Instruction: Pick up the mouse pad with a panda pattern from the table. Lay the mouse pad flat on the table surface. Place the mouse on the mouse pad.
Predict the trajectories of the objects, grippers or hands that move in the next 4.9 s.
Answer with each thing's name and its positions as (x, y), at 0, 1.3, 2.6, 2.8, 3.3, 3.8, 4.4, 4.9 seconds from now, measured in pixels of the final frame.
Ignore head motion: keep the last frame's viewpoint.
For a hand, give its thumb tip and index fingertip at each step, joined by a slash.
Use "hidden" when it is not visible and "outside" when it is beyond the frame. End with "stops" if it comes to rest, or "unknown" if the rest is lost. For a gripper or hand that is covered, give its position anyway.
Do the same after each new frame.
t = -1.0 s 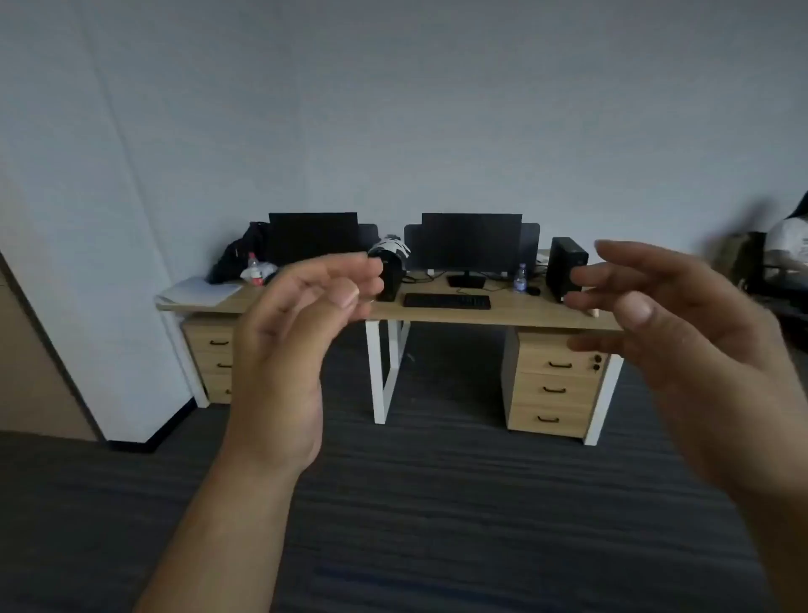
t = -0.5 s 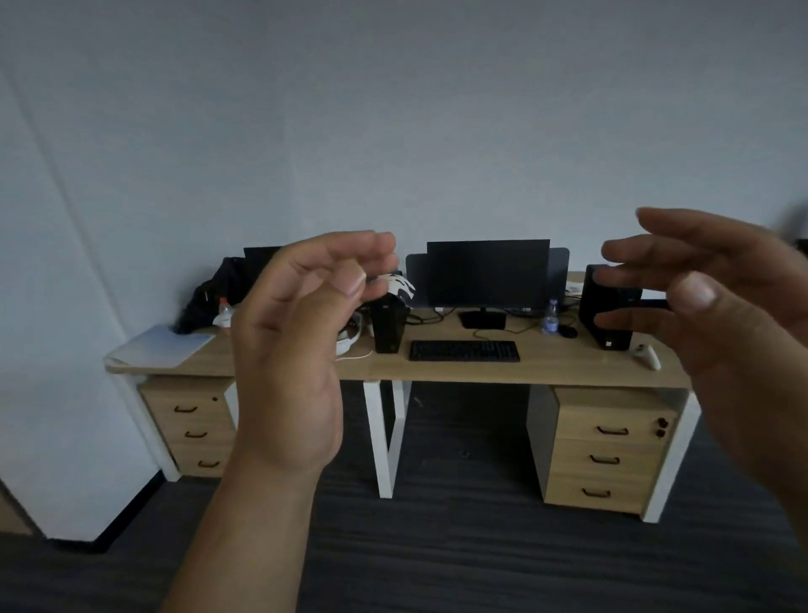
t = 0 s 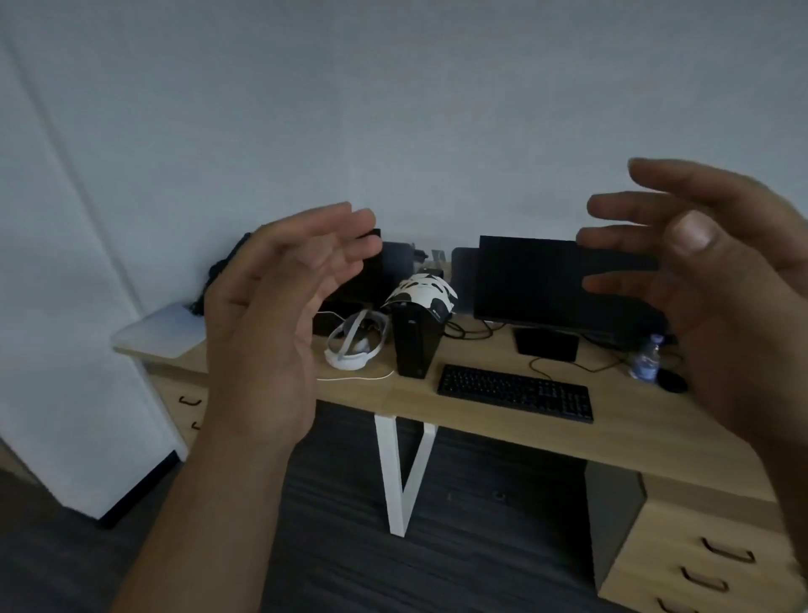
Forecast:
panda pattern mouse pad: (423, 293) (422, 306) (587, 289) (638, 313) (664, 415) (663, 445) stops
left hand: (317, 244)/(349, 213) (402, 284)/(404, 295) (540, 263)/(541, 266) (587, 290)/(591, 290) (620, 380)/(621, 382) (628, 418)/(615, 414) (648, 414)/(630, 400) (643, 414)/(630, 400)
right hand: (700, 211)/(637, 165) (440, 290)/(442, 296) (635, 272)/(634, 270) (691, 295)/(691, 293) (709, 392)/(709, 392) (703, 423)/(708, 422) (695, 428)/(703, 419) (677, 422)/(682, 414)

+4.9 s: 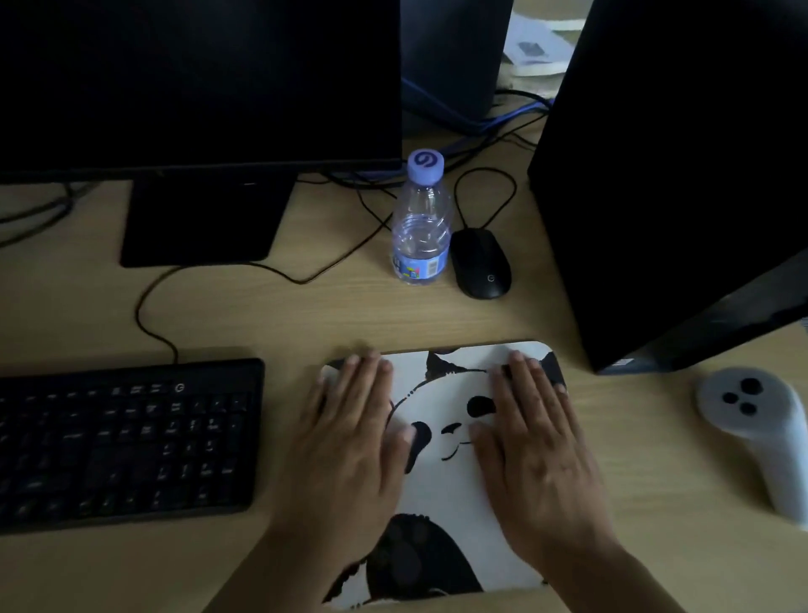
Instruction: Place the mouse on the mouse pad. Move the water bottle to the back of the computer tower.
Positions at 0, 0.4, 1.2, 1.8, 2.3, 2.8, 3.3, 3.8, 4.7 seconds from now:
black wired mouse: (480, 262) (480, 258) (470, 429) (463, 458) (465, 457) (465, 457) (465, 457) hidden hidden
clear water bottle with blue cap: (422, 221) (422, 221) (422, 221) (422, 221) (422, 221) (425, 212) (387, 209) outside outside
left hand: (401, 422)/(380, 366) (485, 281)/(473, 260) (499, 523)/(498, 472) (464, 539)/(436, 453) (367, 258)/(352, 190) (430, 205)/(433, 176) (385, 201)/(371, 151) outside outside
right hand: (481, 425)/(501, 373) (483, 276)/(496, 270) (465, 494)/(481, 426) (448, 526)/(476, 450) (439, 344)/(493, 273) (424, 235)/(431, 192) (387, 244)/(361, 170) outside outside

